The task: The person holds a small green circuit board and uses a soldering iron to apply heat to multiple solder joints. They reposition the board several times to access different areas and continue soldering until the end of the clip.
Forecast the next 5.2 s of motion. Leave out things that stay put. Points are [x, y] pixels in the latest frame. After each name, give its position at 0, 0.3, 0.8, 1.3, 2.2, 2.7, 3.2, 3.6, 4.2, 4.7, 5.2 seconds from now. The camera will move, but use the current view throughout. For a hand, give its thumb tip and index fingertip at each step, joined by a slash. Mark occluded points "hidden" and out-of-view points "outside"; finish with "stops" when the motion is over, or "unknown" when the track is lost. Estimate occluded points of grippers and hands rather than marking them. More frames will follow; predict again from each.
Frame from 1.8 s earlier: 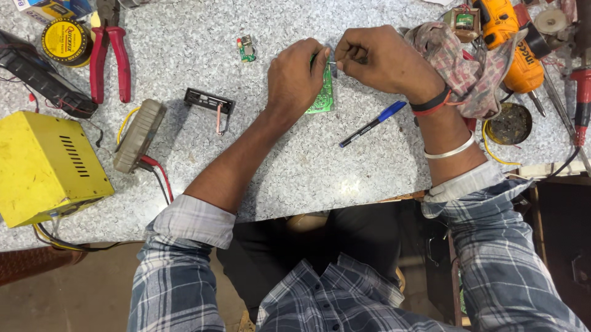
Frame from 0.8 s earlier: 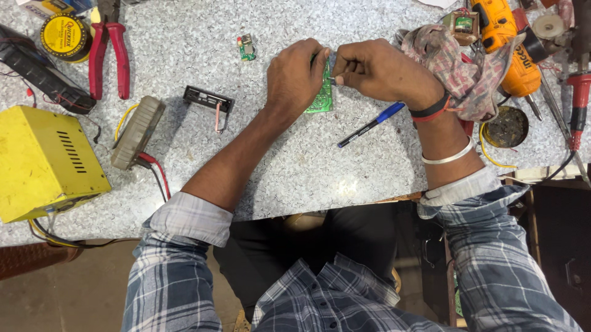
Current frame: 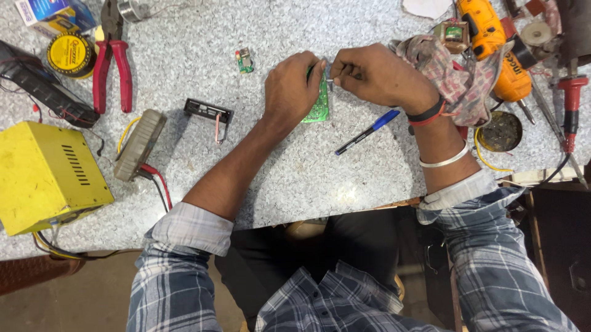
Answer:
green circuit board: [318, 100] [333, 121] [346, 141] [347, 150] [353, 150] [345, 146] [347, 144] [348, 141] stops
left hand: [324, 63]/[315, 71] [340, 85]/[330, 92] [354, 108]/[344, 114] [357, 117]/[344, 122] [362, 118]/[350, 124] [354, 113]/[343, 117] [358, 111]/[345, 114] [358, 108]/[346, 112] [355, 111]/[344, 114] [355, 107]/[342, 111] [354, 106]/[342, 110]
right hand: [338, 81]/[337, 73] [356, 104]/[352, 95] [371, 129]/[367, 119] [373, 137]/[368, 128] [379, 139]/[375, 129] [370, 133]/[366, 123] [374, 130]/[370, 121] [374, 127]/[371, 118] [368, 130]/[366, 120] stops

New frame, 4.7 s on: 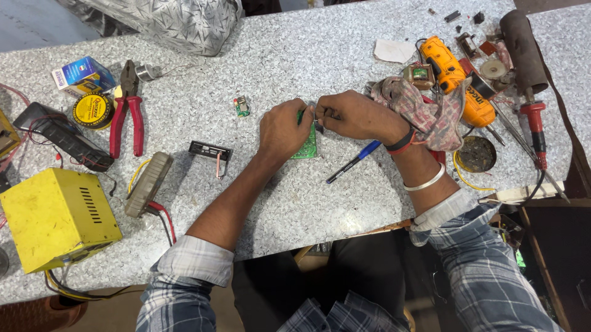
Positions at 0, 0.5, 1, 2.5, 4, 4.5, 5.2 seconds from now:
green circuit board: [307, 138] [307, 137] [305, 135] [300, 149] stops
left hand: [311, 108]/[303, 114] [310, 107]/[303, 113] [309, 104]/[302, 112] [305, 119]/[297, 127] [302, 119]/[295, 126] stops
right hand: [322, 122]/[320, 115] [321, 121]/[319, 115] [321, 121]/[322, 117] [316, 144]/[315, 139] [313, 145]/[313, 140] [315, 147]/[313, 144] [313, 150]/[312, 146]

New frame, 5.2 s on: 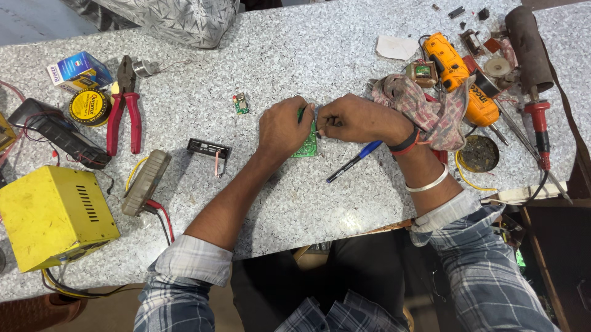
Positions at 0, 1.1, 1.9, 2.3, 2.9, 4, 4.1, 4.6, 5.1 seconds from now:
right hand: [324, 134]/[323, 130] [323, 134]/[323, 132] [323, 133]/[325, 128] [324, 129]/[324, 122] [324, 121]/[323, 117] [320, 122]/[320, 117] [319, 121]/[319, 116] [319, 120]/[319, 116] [316, 119]/[312, 114]

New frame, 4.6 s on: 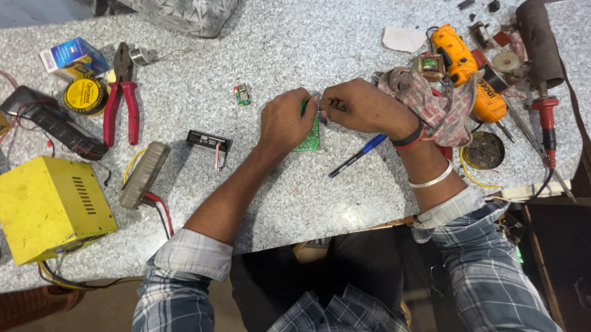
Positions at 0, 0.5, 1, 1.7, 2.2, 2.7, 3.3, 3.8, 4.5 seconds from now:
right hand: [326, 114]/[326, 109] [324, 112]/[319, 107] [320, 108]/[316, 103] [323, 108]/[321, 105] [325, 113]/[321, 110] [327, 113]/[321, 113] [325, 116]/[322, 114] [327, 109]/[322, 106] [326, 107]/[323, 103]

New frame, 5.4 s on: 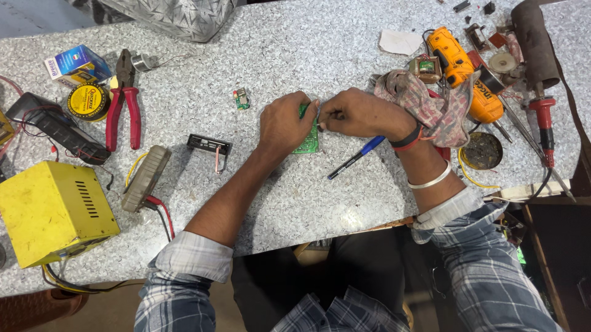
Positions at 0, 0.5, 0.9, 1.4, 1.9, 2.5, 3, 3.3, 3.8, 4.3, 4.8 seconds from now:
green circuit board: [308, 133] [309, 133] [310, 133] [309, 132] [309, 133] [301, 135] [295, 141] [301, 147] [303, 148] [303, 137] [296, 133]
clear tester screwdriver: hidden hidden hidden hidden hidden [328, 102] [335, 129] stops
flat metal file: hidden hidden hidden hidden hidden outside outside outside [524, 142] [332, 35] hidden
left hand: [317, 104]/[306, 110] [319, 103]/[307, 109] [318, 104]/[307, 110] [319, 103]/[307, 108] [318, 103]/[308, 110] [313, 99]/[305, 104] [311, 109]/[299, 112] [317, 115]/[304, 117] [322, 118]/[308, 120] [318, 108]/[305, 112] [304, 96]/[297, 104]
right hand: [324, 126]/[323, 122] [328, 121]/[325, 118] [328, 122]/[327, 119] [326, 121]/[326, 118] [328, 116]/[325, 113] [318, 106]/[321, 76] outside outside [461, 126]/[468, 108] [350, 30]/[346, 18] [314, 104]/[326, 93]

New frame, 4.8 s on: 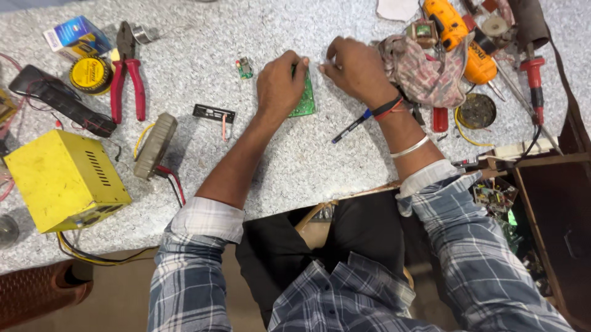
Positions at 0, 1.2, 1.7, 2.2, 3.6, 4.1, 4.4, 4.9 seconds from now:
green circuit board: [302, 95] [301, 98] [306, 101] [311, 99] [286, 42] [285, 29] [290, 35] [294, 43]
red soldering iron: [534, 76] [534, 76] hidden hidden [439, 17] [374, 28] [370, 34] [374, 35]
left hand: [310, 57]/[302, 66] [306, 64]/[303, 68] [300, 91]/[306, 74] [306, 99]/[314, 81] [273, 29]/[276, 17] [268, 21]/[273, 20] [267, 24]/[274, 22] [269, 33]/[269, 40]
right hand: [319, 66]/[330, 54] [428, 61]/[418, 55] unknown

